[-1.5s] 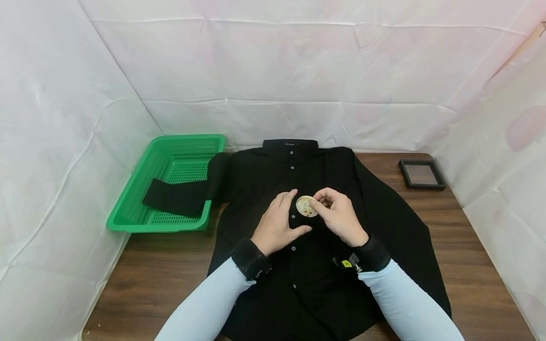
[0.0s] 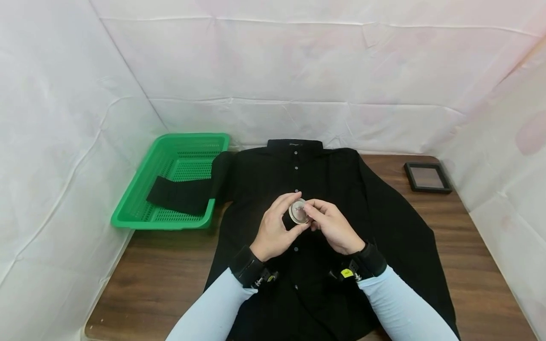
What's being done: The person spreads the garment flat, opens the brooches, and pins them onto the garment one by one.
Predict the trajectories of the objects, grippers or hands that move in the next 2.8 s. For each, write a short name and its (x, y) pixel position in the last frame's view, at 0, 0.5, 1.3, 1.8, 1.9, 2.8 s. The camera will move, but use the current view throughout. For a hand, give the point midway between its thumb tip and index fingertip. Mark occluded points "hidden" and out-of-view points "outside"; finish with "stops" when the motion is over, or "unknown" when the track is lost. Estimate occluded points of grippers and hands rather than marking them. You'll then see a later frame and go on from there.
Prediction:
round cream pin badge: (299, 211) (299, 213) (301, 214) (301, 213) (303, 212) (315, 206)
left hand: (305, 210) (305, 211) (306, 212) (304, 210) (305, 209) (320, 205)
right hand: (301, 210) (300, 212) (301, 212) (307, 213) (307, 213) (314, 211)

